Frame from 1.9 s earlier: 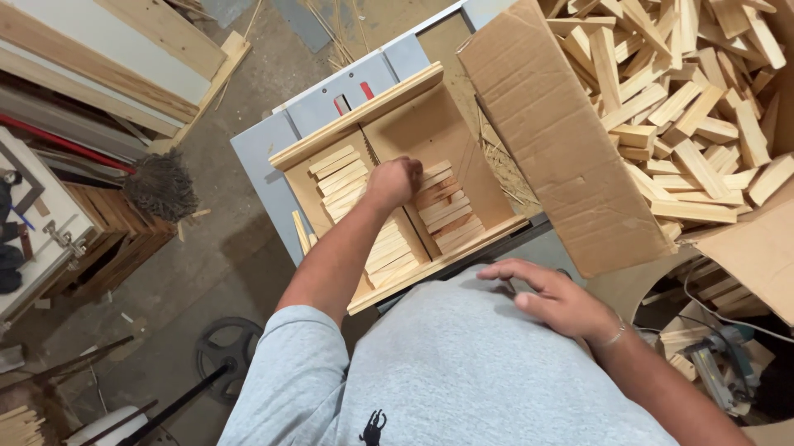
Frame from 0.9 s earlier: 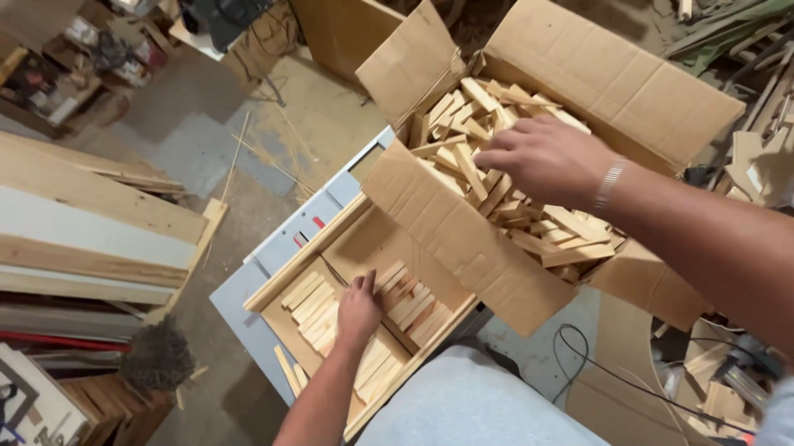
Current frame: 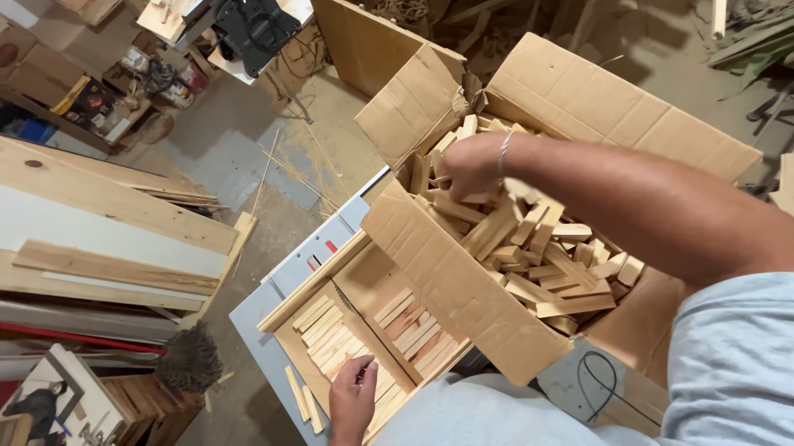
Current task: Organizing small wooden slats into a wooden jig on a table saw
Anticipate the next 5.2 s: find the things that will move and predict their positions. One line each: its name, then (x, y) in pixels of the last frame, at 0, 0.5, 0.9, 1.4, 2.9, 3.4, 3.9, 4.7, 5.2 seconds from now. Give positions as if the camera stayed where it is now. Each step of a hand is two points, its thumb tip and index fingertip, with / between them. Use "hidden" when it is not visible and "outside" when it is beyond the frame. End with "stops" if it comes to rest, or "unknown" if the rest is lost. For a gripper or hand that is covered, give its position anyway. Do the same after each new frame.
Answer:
small wooden slat: hidden hidden hidden hidden hidden (395, 378) (364, 364) (391, 292) (380, 304)
left hand: (372, 366)/(374, 359) (366, 367)/(369, 359) (374, 359)/(377, 352) (365, 370)/(369, 362) (387, 363)/(392, 355) (390, 389)/(391, 346) (333, 365)/(329, 365) (381, 309)/(376, 307) (391, 363)/(398, 348)
right hand: (459, 191)/(468, 194) (478, 188)/(491, 182) (533, 247)/(501, 243) (540, 174)/(558, 191) (458, 205)/(459, 213) (383, 385)/(399, 380) (389, 360)/(389, 357) (434, 359)/(431, 347) (415, 346)/(412, 352)

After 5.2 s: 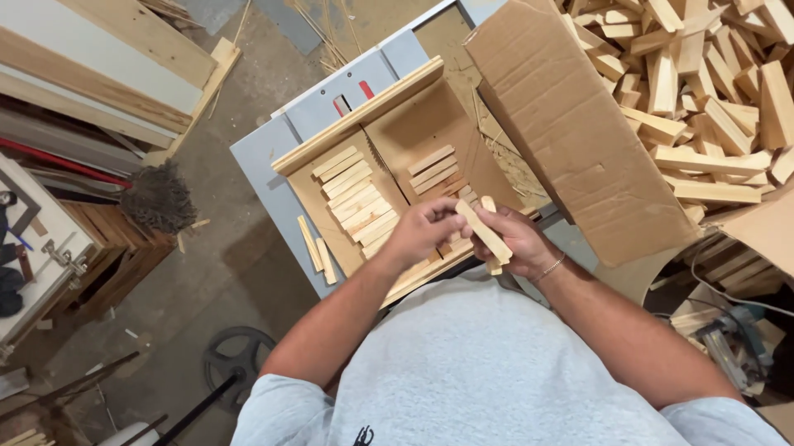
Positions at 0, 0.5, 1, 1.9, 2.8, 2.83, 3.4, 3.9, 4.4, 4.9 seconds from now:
small wooden slat: (483, 230) (446, 219) (467, 223) (423, 146) stops
small wooden slat: hidden hidden hidden hidden (477, 245) (476, 248) (454, 218) (468, 239) (419, 136) (424, 143)
small wooden slat: hidden hidden hidden hidden hidden hidden (494, 244) (491, 258) (500, 263) (491, 248)
left hand: (457, 221)/(464, 208) (414, 224)/(412, 212) (451, 249)/(451, 257) (407, 163)/(404, 151) (458, 227)/(463, 202) (456, 229)/(463, 206) (424, 221)/(421, 223) (464, 247)/(476, 223) (410, 149)/(404, 142) (411, 162)/(412, 147)
right hand: (477, 209)/(472, 215) (495, 220)/(474, 209) (471, 215)/(467, 209) (495, 200)/(481, 214) (466, 226)/(464, 224) (464, 226)/(459, 223) (475, 219)/(461, 206) (454, 233)/(469, 242) (484, 230)/(477, 230) (489, 238)/(479, 230)

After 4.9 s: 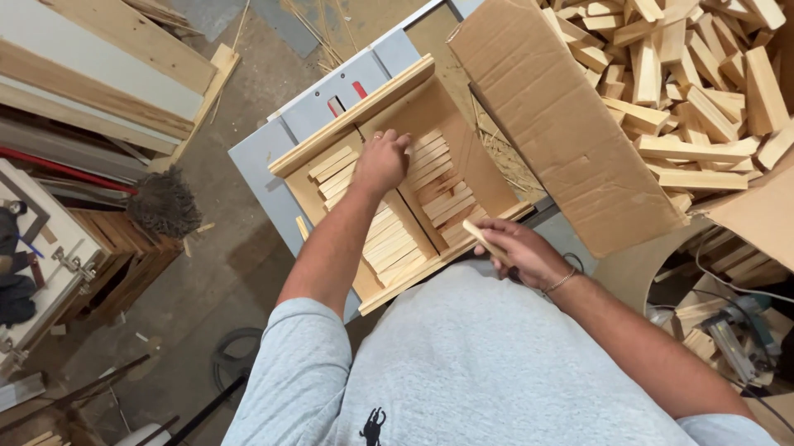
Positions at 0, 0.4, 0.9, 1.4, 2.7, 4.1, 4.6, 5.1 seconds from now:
small wooden slat: (488, 243) (473, 222) (455, 212) (468, 224) (423, 130) (422, 143) stops
left hand: (408, 161)/(409, 146) (455, 220)/(454, 217) (424, 224)/(428, 215) (445, 236)/(450, 231) (409, 142)/(406, 138) unknown
right hand: (485, 233)/(476, 226) (486, 213)/(480, 208) (480, 218)/(486, 195) (467, 236)/(469, 206) (489, 256)/(483, 230) outside outside outside

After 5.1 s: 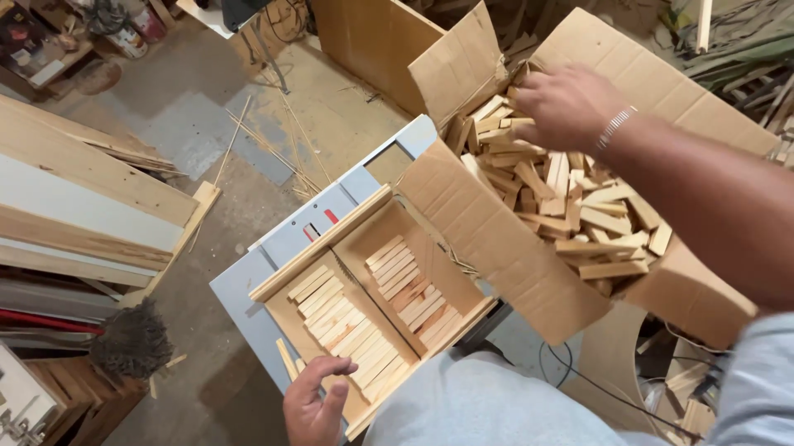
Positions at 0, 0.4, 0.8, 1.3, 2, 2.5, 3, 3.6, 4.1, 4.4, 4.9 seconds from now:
bunch of wooden slats: hidden hidden hidden hidden (484, 128) (496, 97) (547, 130) (417, 393) (377, 370) (359, 383) (367, 378)
small wooden slat: hidden hidden hidden hidden hidden hidden hidden hidden hidden (367, 361) (384, 356)
left hand: (342, 380)/(349, 362) (321, 419)/(330, 401) (334, 434)/(343, 419) (342, 428)/(352, 414) (378, 419)/(382, 406) (437, 364)/(437, 354) (453, 337)/(459, 333) (419, 361)/(429, 370) (376, 355)/(382, 350) (369, 364)/(370, 362) (372, 360)/(370, 356)
right hand: (503, 139)/(522, 122) (493, 136)/(478, 109) (503, 133)/(473, 115) (493, 152)/(481, 121) (492, 157)/(479, 119) (523, 108)/(503, 111) (532, 161)/(531, 165) (394, 388)/(399, 394) (383, 377)/(396, 387) (367, 367)/(379, 384) (385, 366)/(389, 381)

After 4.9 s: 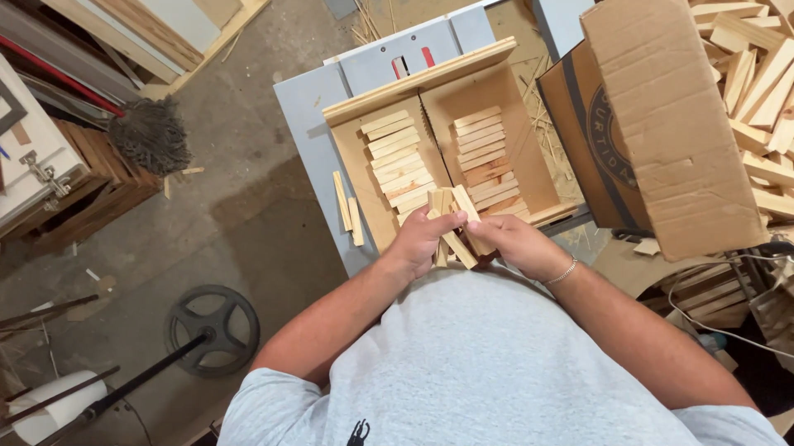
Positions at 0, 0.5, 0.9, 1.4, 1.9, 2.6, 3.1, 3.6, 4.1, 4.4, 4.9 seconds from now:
bunch of wooden slats: (449, 228) (443, 222) (447, 222) (450, 222) (438, 233) (462, 214) (458, 229) (404, 232) (370, 273) (368, 272) (383, 255)
small wooden slat: (470, 213) (474, 210) (476, 216) (478, 212) outside hidden hidden hidden hidden hidden hidden
small wooden slat: hidden hidden hidden hidden hidden (644, 210) (515, 204) (457, 185) (474, 108) (472, 108) (482, 107)
left hand: (469, 210)/(461, 208) (465, 207)/(455, 204) (468, 209)/(458, 206) (471, 213)/(460, 209) (457, 228)/(457, 226) (484, 220)/(480, 212) (484, 221)/(474, 228) (417, 217)/(421, 231) (375, 256)/(384, 265) (372, 256)/(381, 264) (387, 242)/(396, 246)
right hand: (471, 223)/(465, 239) (477, 225)/(480, 222) (476, 231)/(480, 226) (471, 237)/(470, 220) outside (600, 206)/(576, 206) (500, 207)/(495, 202) (459, 187)/(455, 186) (474, 107)/(467, 104) (468, 112)/(464, 104) (486, 118)/(486, 111)

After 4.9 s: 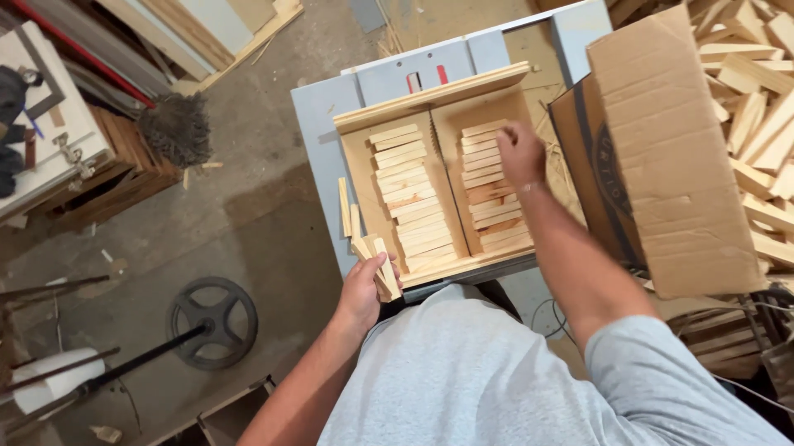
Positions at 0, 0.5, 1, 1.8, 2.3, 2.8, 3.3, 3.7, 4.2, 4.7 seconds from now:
bunch of wooden slats: (380, 265) (442, 254) (448, 233) (392, 235) (380, 257) (407, 245) (427, 238) (433, 227) (398, 235) (377, 256)
small wooden slat: hidden (464, 244) (486, 237) (479, 128) (485, 119) (485, 119) (485, 119) (485, 119) (485, 119) hidden
small wooden slat: hidden hidden hidden hidden hidden hidden (443, 234) (455, 215) (490, 159) (474, 106)
left hand: (385, 254)/(394, 258) (459, 255)/(457, 247) (471, 245)/(469, 236) (409, 227)/(413, 231) (390, 246)/(397, 251) (419, 243)/(429, 235) (438, 226)/(447, 243) (455, 227)/(444, 228) (416, 232)/(409, 237) (390, 250)/(389, 264)
right hand: (495, 140)/(496, 134) (456, 242)/(458, 242) (502, 223)/(496, 213) (473, 137)/(474, 132) (524, 100)/(505, 86) (428, 199)/(418, 190) (458, 213)/(458, 194) (468, 207)/(461, 190) (475, 176)/(478, 165) (471, 117)/(461, 107)

